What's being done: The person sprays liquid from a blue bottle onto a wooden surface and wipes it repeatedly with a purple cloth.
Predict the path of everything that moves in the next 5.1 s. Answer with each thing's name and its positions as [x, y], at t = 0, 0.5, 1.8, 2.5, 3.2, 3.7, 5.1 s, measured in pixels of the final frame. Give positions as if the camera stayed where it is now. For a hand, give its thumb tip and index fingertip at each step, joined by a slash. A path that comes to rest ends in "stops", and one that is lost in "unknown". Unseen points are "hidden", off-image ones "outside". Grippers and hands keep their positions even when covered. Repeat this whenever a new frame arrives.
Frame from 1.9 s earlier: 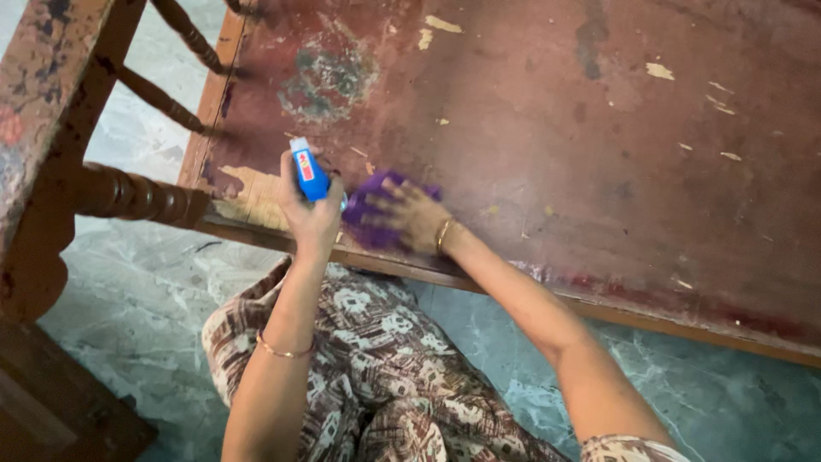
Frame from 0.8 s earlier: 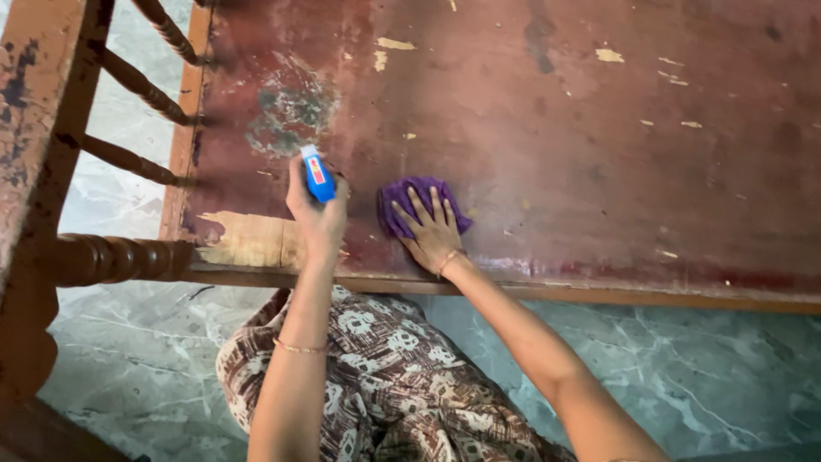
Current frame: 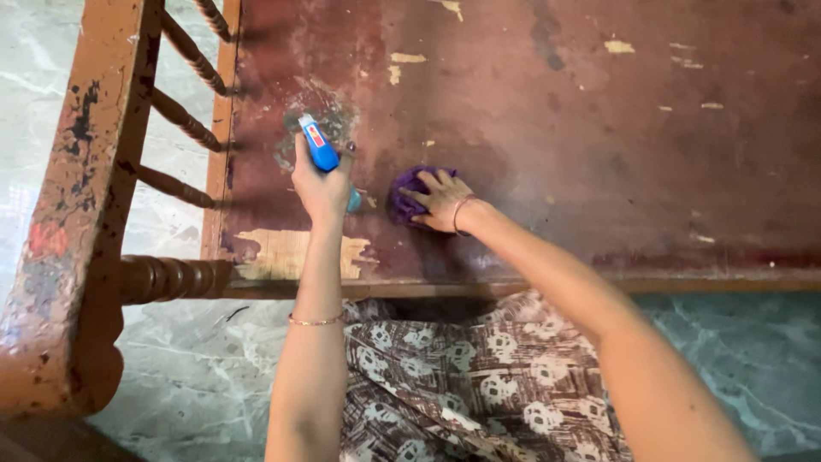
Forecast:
blue spray bottle: [330, 162] [336, 151] [334, 134] [323, 131] [324, 128] [321, 123] [327, 91]
purple cloth: [423, 195] [423, 144] [378, 134] [360, 100] [382, 87] [343, 82] [401, 56]
left hand: [347, 149]/[319, 137] [356, 144]/[333, 137] [352, 118]/[334, 110] [344, 124]/[327, 111] [348, 116]/[327, 101] [344, 111]/[324, 98] [355, 130]/[295, 97]
right hand: [414, 223]/[400, 192] [397, 161]/[410, 126] [358, 166]/[348, 133] [347, 125]/[336, 91] [362, 110]/[363, 79] [333, 111]/[321, 78] [377, 74]/[381, 40]

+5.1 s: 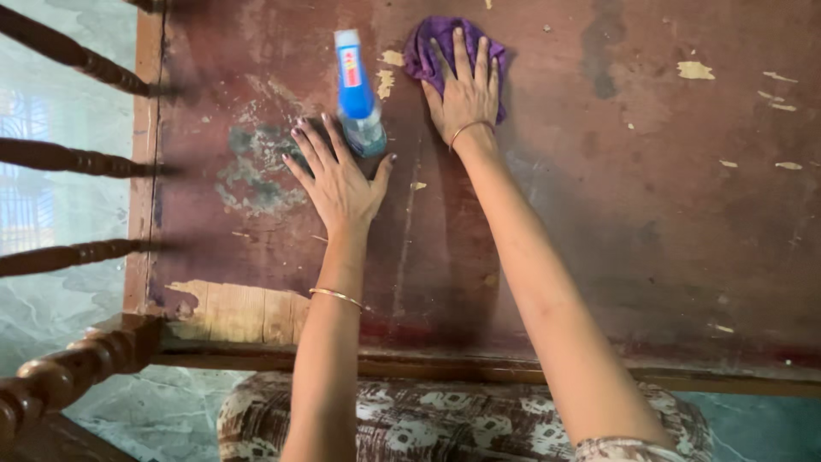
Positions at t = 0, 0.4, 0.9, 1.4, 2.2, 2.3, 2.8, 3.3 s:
blue spray bottle: [361, 109] [364, 93] [282, 73] stops
purple cloth: [455, 62] [454, 81] [452, 81] [418, 76] [419, 23] [506, 6] outside outside
left hand: [391, 159]/[320, 115] [388, 120]/[338, 88] [326, 116]/[255, 94] [408, 151]/[368, 102] stops
right hand: [423, 83]/[432, 39] [423, 100]/[433, 57] [425, 101]/[434, 58] [400, 109]/[386, 61] [397, 58]/[402, 6] [460, 7]/outside outside outside

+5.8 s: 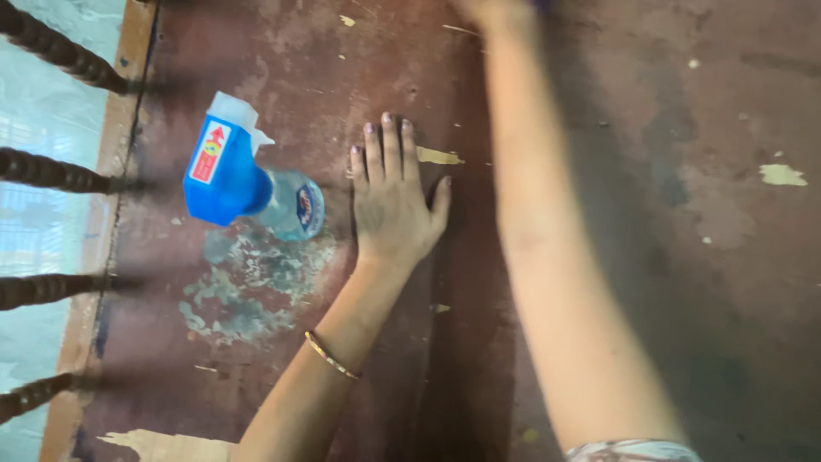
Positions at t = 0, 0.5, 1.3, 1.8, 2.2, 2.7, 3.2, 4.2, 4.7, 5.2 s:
purple cloth: [539, 5] [517, 59] [479, 152] [503, 223] [598, 157] [583, 204] [544, 290] [500, 420] outside outside
left hand: [445, 183]/[401, 122] [442, 179]/[397, 120] [426, 180]/[383, 126] [428, 183]/[384, 131] [434, 186]/[392, 136] [431, 191]/[388, 141] [435, 192]/[393, 144] [414, 347]/[395, 299] [424, 355]/[406, 309] [426, 351]/[404, 307]

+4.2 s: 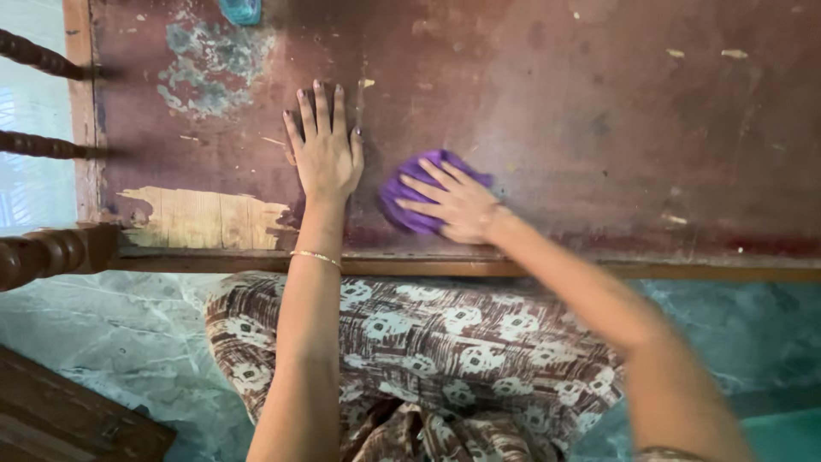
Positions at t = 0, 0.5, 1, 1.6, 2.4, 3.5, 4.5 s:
purple cloth: [430, 191] [422, 236] [444, 230] [477, 195] [468, 200] [520, 137] [542, 104]
left hand: [357, 134]/[336, 90] [367, 143]/[347, 101] [368, 140]/[345, 101] [426, 184]/[417, 142] [415, 189]/[413, 154] [422, 171]/[398, 134] [411, 134]/[382, 98]
right hand: [445, 221]/[403, 200] [436, 268]/[392, 255] [446, 262]/[406, 248] [466, 219]/[455, 197] [443, 223]/[436, 192] [486, 149]/[521, 110] [512, 113]/[545, 80]

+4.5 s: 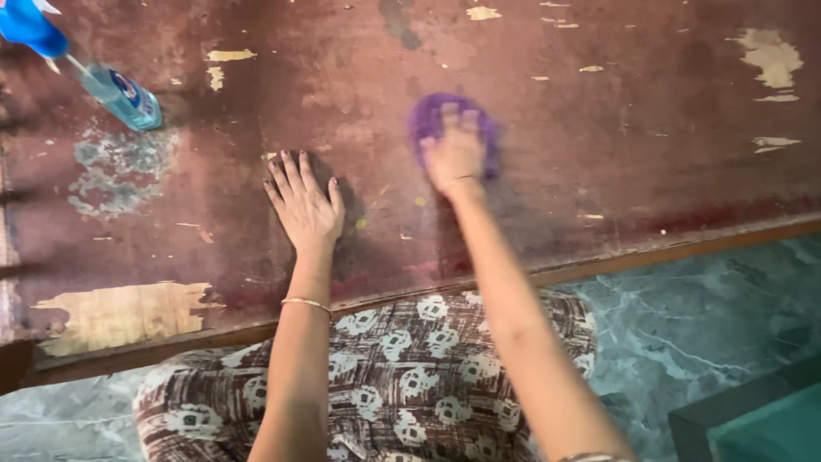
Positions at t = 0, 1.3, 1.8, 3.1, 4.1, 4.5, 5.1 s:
purple cloth: [455, 133] [439, 106] [363, 100] [328, 73] [412, 58] [397, 71] outside
left hand: [334, 181]/[299, 152] [337, 148]/[300, 114] [329, 131]/[289, 99] [326, 132]/[283, 100] [330, 127]/[286, 92] [308, 66]/[262, 25] [309, 59]/[267, 16]
right hand: [429, 145]/[454, 111] [411, 113]/[435, 81] [344, 123]/[344, 79] [309, 99]/[310, 51] [381, 62]/[405, 34] [367, 87]/[383, 48] [345, 3]/outside

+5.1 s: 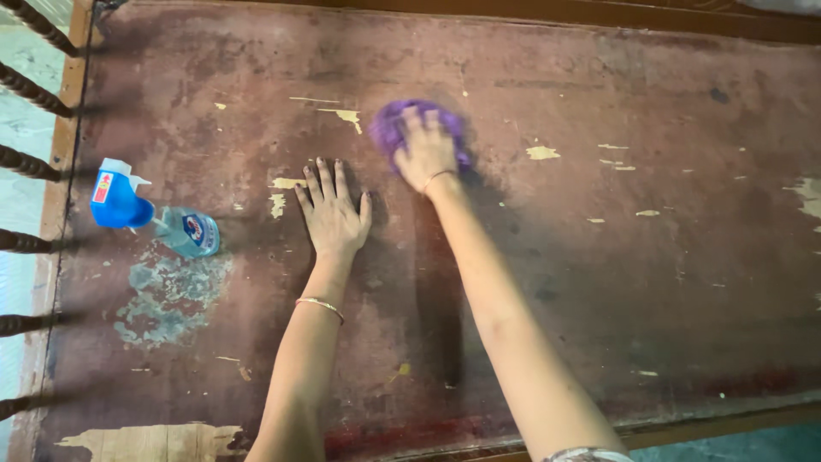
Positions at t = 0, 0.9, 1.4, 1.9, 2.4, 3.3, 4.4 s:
purple cloth: [418, 135] [452, 139] [446, 105] [362, 122] [488, 100] [535, 88] [490, 160]
right hand: [402, 147]/[413, 112] [420, 135]/[443, 113] [417, 108]/[444, 81] [339, 141]/[342, 110] [458, 94]/[486, 73] [508, 79]/[534, 68] [463, 171]/[491, 138]

